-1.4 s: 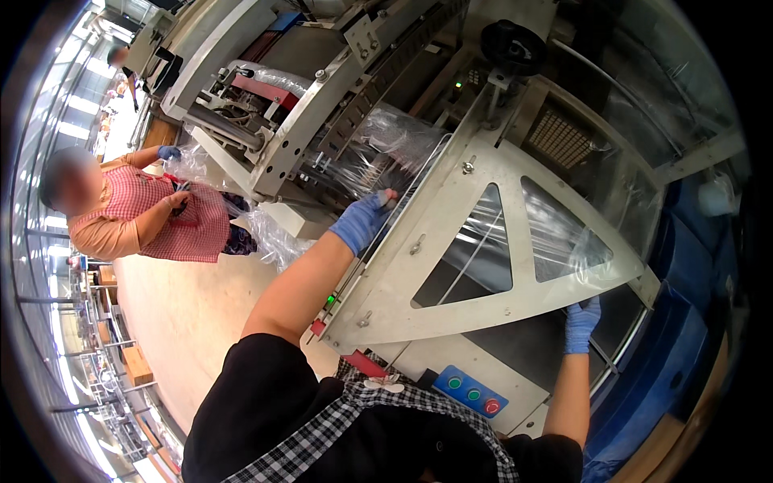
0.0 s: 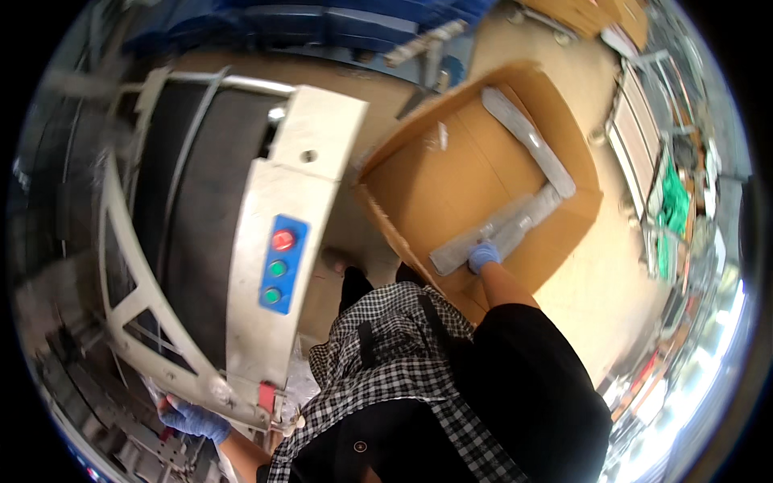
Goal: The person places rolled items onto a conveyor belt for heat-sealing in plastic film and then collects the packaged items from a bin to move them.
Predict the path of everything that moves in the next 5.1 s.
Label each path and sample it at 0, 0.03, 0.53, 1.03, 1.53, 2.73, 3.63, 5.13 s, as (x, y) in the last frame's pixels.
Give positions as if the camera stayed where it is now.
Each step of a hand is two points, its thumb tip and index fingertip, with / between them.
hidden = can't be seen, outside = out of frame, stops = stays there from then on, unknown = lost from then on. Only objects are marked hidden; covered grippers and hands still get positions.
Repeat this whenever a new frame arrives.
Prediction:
rolled gray fluffy mat: (521, 226) (521, 226) (509, 215) (527, 227) (269, 140) (127, 204) (139, 356) hidden
left hand: (173, 395)/(170, 391) (179, 382)/(172, 377) (368, 322)/(366, 313) (412, 301)/(412, 288) (417, 236)/(413, 186) (141, 384)/(148, 391) (155, 385)/(160, 365) (195, 402)/(198, 396)
right hand: (462, 255)/(466, 247) (459, 259)/(463, 251) (469, 245)/(494, 255) (486, 292)/(482, 282) (415, 250)/(426, 180) (182, 98)/(154, 74) (161, 177)/(160, 167) unknown

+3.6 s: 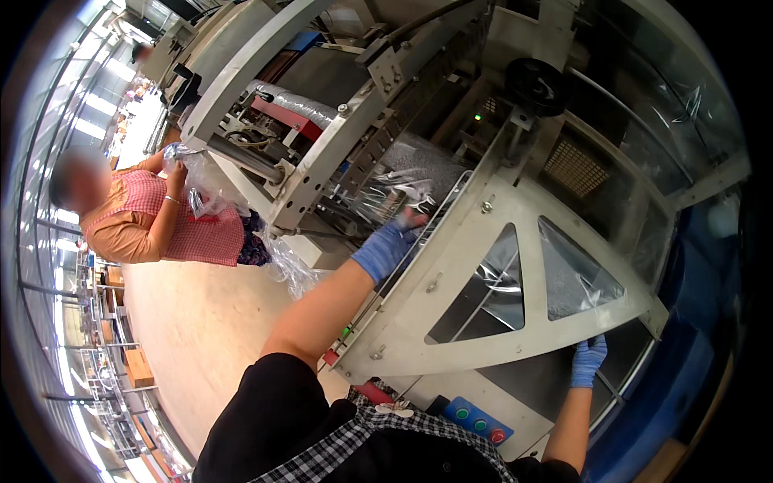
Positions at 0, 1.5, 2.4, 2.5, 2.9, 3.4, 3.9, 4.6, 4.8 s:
rolled gray fluffy mat: (435, 175) (201, 220) hidden hidden hidden hidden hidden hidden hidden
rolled gray fluffy mat: outside outside outside outside outside outside outside (410, 463) (412, 463)
left hand: (406, 214)/(422, 225) (375, 280)/(379, 283) (316, 337)/(321, 336) (313, 337)/(319, 335) (354, 377)/(359, 370) outside (435, 472)/(447, 467) (396, 450)/(417, 448) (404, 449)/(418, 445)
right hand: (582, 330)/(589, 324) (302, 467)/(303, 429) (250, 423)/(211, 405) (279, 425)/(242, 427) (436, 453)/(445, 455) outside (386, 474)/(384, 478) outside outside

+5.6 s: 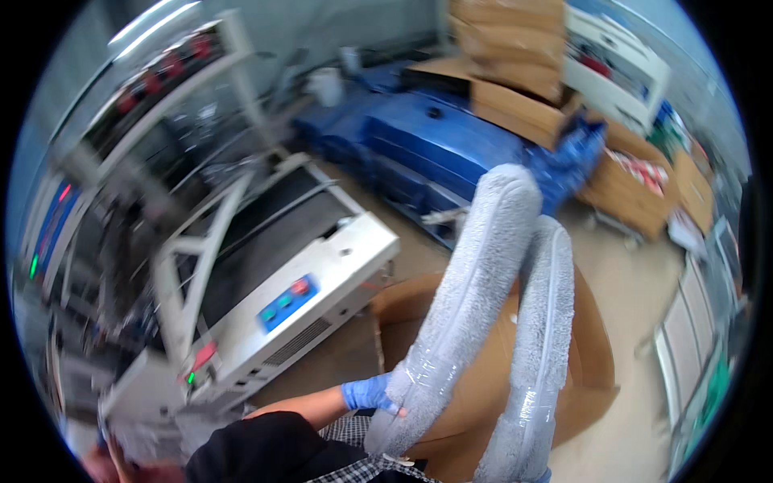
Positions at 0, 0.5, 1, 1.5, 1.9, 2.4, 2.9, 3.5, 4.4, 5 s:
rolled gray fluffy mat: (534, 362) outside (117, 435) (115, 464) hidden hidden hidden hidden hidden hidden
rolled gray fluffy mat: (457, 314) (135, 398) hidden hidden hidden hidden hidden hidden hidden hidden
left hand: (401, 414)/(422, 379) outside/(269, 448) (143, 472)/(133, 417) unknown
right hand: (506, 457)/(524, 437) outside (116, 465)/(109, 442) (142, 427)/(142, 422) (151, 461)/(151, 460) (141, 467)/(142, 467) (142, 470)/(149, 468) (141, 478)/(145, 476) (126, 471)/(138, 471) (100, 443)/(115, 441)

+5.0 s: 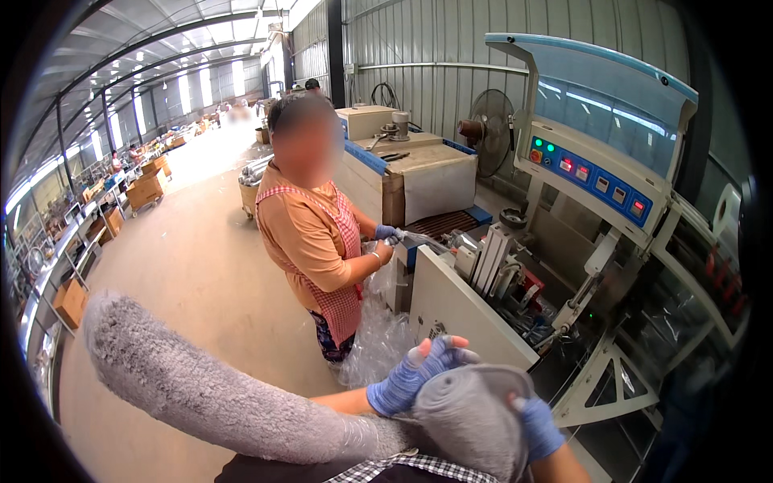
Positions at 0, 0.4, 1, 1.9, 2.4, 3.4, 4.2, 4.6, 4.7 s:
rolled gray fluffy mat: (473, 420) (470, 380) (611, 374) (685, 393) (600, 239) stops
rolled gray fluffy mat: (236, 411) (244, 395) (330, 407) (626, 435) (681, 412) (693, 363) (661, 395) (649, 384) (646, 371)
left hand: (440, 354)/(472, 355) (479, 417)/(503, 382) (535, 452)/(544, 444) (617, 439)/(601, 442) (662, 428)/(652, 431) (555, 351)/(554, 361) (554, 357)/(552, 363) (590, 383)/(583, 371) (622, 395)/(618, 378)
right hand: (515, 399)/(504, 396) (522, 342)/(508, 330) (598, 436)/(618, 410) (651, 449)/(660, 432) (628, 431)/(627, 410) (662, 440)/(675, 426) (646, 451)/(652, 444) (640, 446)/(647, 435) (639, 440)/(643, 425)

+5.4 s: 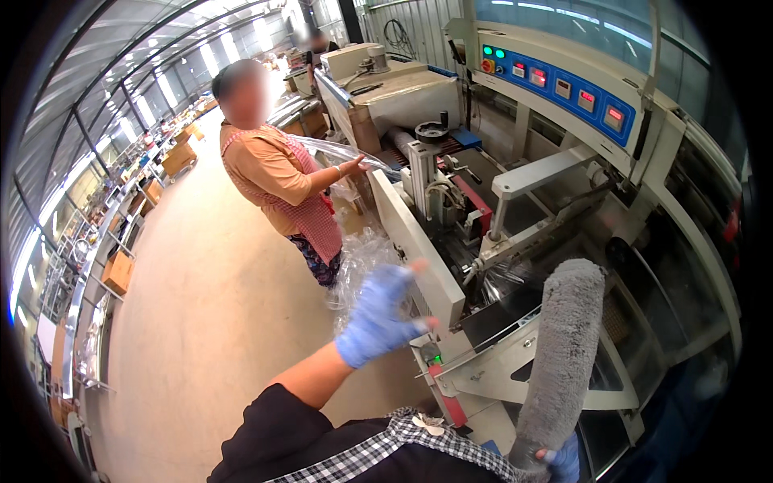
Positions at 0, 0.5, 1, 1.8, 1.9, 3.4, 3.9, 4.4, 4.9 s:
rolled gray fluffy mat: (560, 374) (549, 367) (568, 372) (643, 466) (642, 464) (544, 280) (530, 273) stops
left hand: (435, 326)/(422, 271) (375, 297)/(344, 248) (404, 269)/(376, 216) (477, 333)/(468, 331) (481, 332)/(473, 333) (498, 317)/(499, 322) (496, 313)/(497, 318) (497, 312)/(500, 318) (514, 309)/(515, 320)
right hand: (544, 455)/(548, 423) (538, 452)/(540, 418) (551, 458)/(566, 426) outside outside (581, 442)/(586, 442) (571, 413)/(578, 406) (557, 397)/(565, 389) (550, 438)/(552, 434)

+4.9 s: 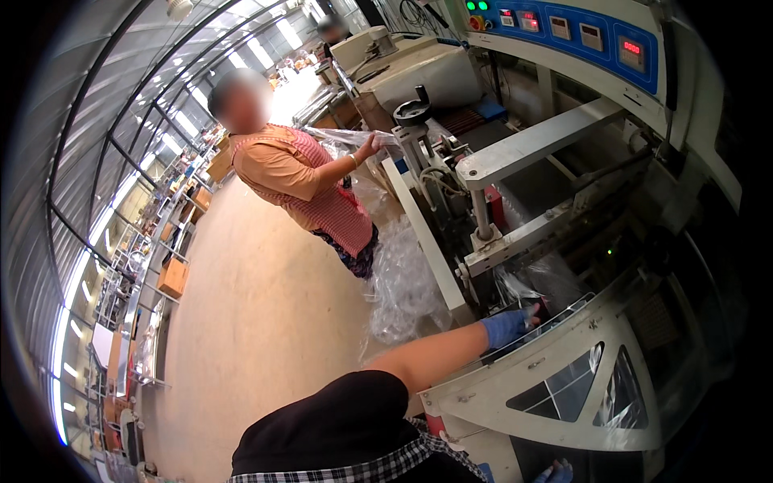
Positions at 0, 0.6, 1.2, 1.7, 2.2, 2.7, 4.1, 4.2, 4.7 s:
left hand: (533, 310)/(536, 322) (516, 321)/(519, 326) (255, 364)/(244, 348) (160, 271)/(153, 262) (279, 267)/(280, 264) (311, 299)/(309, 305) (304, 335)/(310, 332) (305, 342)/(310, 339) (311, 363)/(315, 360)
right hand: (554, 467)/(559, 462) (550, 479)/(555, 473) (522, 431)/(529, 419) (309, 218)/(301, 208) (467, 48)/(482, 51) (524, 26)/(533, 28) (471, 476)/(496, 473) (471, 480)/(495, 474) outside/(500, 474)

